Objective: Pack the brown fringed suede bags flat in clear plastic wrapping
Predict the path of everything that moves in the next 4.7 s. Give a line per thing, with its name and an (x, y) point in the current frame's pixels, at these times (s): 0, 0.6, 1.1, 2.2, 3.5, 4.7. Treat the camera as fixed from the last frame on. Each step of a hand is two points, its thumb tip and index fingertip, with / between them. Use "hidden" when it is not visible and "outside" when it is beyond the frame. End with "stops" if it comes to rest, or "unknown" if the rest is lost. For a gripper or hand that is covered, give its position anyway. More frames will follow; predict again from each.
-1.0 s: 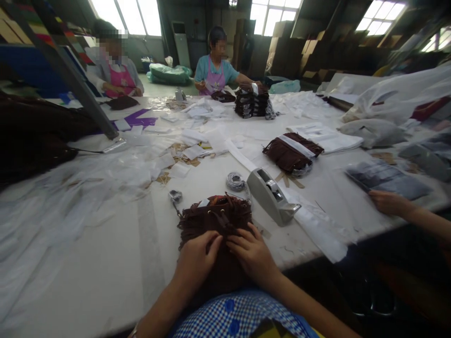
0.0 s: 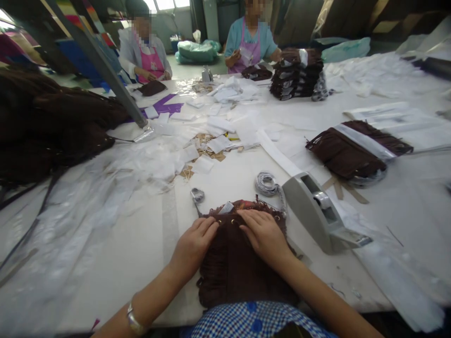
left hand: (215, 231)/(221, 223) (212, 219)/(215, 217) (215, 225)/(213, 228) (213, 227)/(224, 218) (245, 229)/(247, 221) (255, 242)/(253, 243)
right hand: (242, 226)/(236, 213) (241, 221)/(239, 221) (241, 218)/(239, 222) (236, 232)/(232, 229) (243, 214)/(237, 215) (237, 209)/(234, 208)

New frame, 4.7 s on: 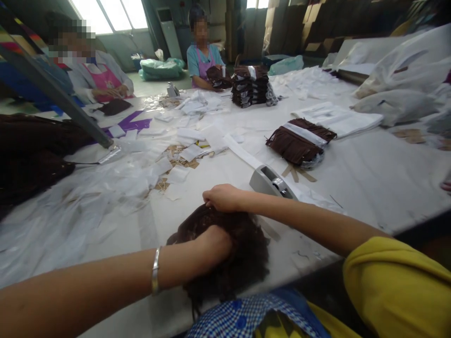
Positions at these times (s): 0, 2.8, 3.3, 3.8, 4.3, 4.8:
brown fringed suede bag: (224, 252) (206, 299) (219, 260) (211, 228) (216, 236) (222, 252)
right hand: (211, 208)/(210, 208) (200, 217)/(204, 211) (208, 193)/(209, 191) (222, 196)/(218, 192) (248, 263)/(228, 247) (231, 186)/(232, 170)

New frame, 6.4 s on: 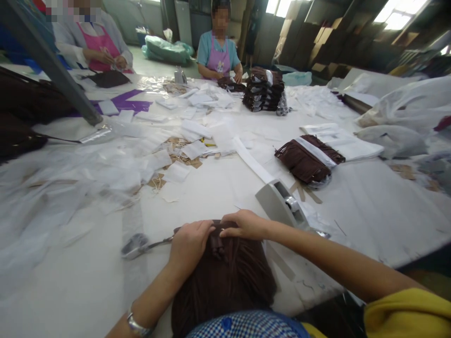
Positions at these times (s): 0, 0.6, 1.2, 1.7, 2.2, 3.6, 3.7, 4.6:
brown fringed suede bag: (224, 272) (218, 273) (217, 254) (219, 254) (218, 228) (210, 234) (209, 241) (214, 239)
left hand: (210, 228)/(211, 225) (192, 311)/(203, 297) (229, 317)/(235, 283) outside/(218, 332) (217, 291)/(215, 270) (208, 293)/(235, 272) (211, 292)/(235, 273) (200, 334)/(213, 314)
right hand: (221, 236)/(221, 226) (266, 267)/(261, 266) (239, 301)/(226, 280) outside/(240, 333) (271, 314)/(261, 296) (300, 310)/(302, 285) (275, 320)/(273, 313) (254, 303)/(241, 296)

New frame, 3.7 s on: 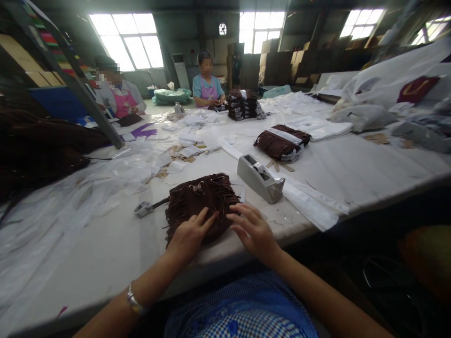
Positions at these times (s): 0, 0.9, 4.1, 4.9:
brown fringed suede bag: (202, 207) (205, 206) (211, 223) (211, 223)
small white wrapping sheet: hidden hidden (164, 167) (144, 176)
left hand: (199, 227)/(216, 214) (188, 239)/(197, 229) (176, 171)/(176, 169) (142, 172)/(146, 170)
right hand: (235, 222)/(229, 212) (226, 224)/(218, 222) unknown

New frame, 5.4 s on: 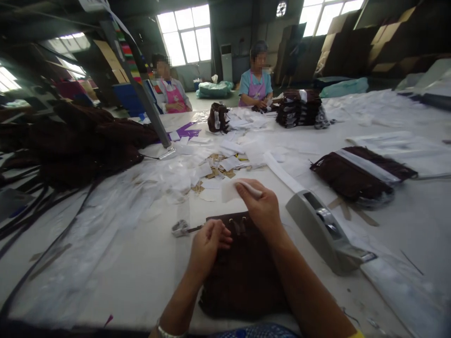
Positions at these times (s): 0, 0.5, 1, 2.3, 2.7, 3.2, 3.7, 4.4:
small white wrapping sheet: (236, 190) (264, 248) (251, 243) (239, 252) (233, 253) stops
left hand: (219, 221)/(222, 229) (243, 228)/(242, 236) (246, 237)/(242, 244) (234, 245)/(232, 242) (233, 249)/(232, 248) (229, 254)/(230, 248) (231, 261)/(237, 248) (229, 256)/(227, 246)
right hand: (239, 188)/(233, 185) (266, 235)/(267, 241) (246, 232)/(243, 240) (254, 234)/(239, 245) (239, 253)/(235, 250) (236, 250)/(239, 259) (238, 250)/(238, 259) (240, 247)/(236, 256)

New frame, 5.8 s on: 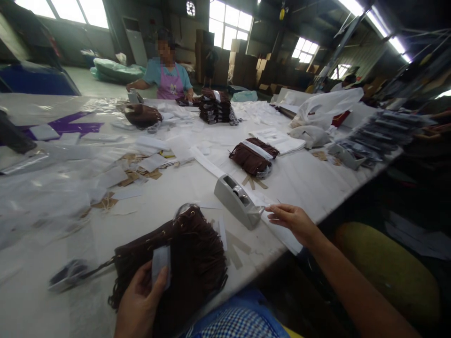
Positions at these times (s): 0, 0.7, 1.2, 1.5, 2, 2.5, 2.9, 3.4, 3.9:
small white wrapping sheet: (161, 267) (161, 268) (156, 272) (155, 273) (156, 273) (157, 276) (159, 276) (160, 275) (161, 272)
piece of clear tape: (262, 209) (216, 240) (156, 263) (156, 266) (161, 267) (161, 268) (163, 267) hidden hidden
left hand: (168, 265)/(162, 259) (166, 266)/(162, 257) (163, 271)/(161, 261) (161, 275)/(161, 262) (161, 274)/(162, 262) (158, 278)/(163, 264) (160, 276)/(158, 258) (165, 273)/(155, 257) (168, 270)/(158, 256)
right hand: (271, 207)/(267, 210) (216, 251)/(216, 257) (157, 261)/(168, 271) (156, 263)/(172, 270) (175, 259)/(170, 272) (170, 260)/(169, 264) (170, 258)/(167, 266) (211, 241)/(204, 229) (260, 199)/(257, 206)

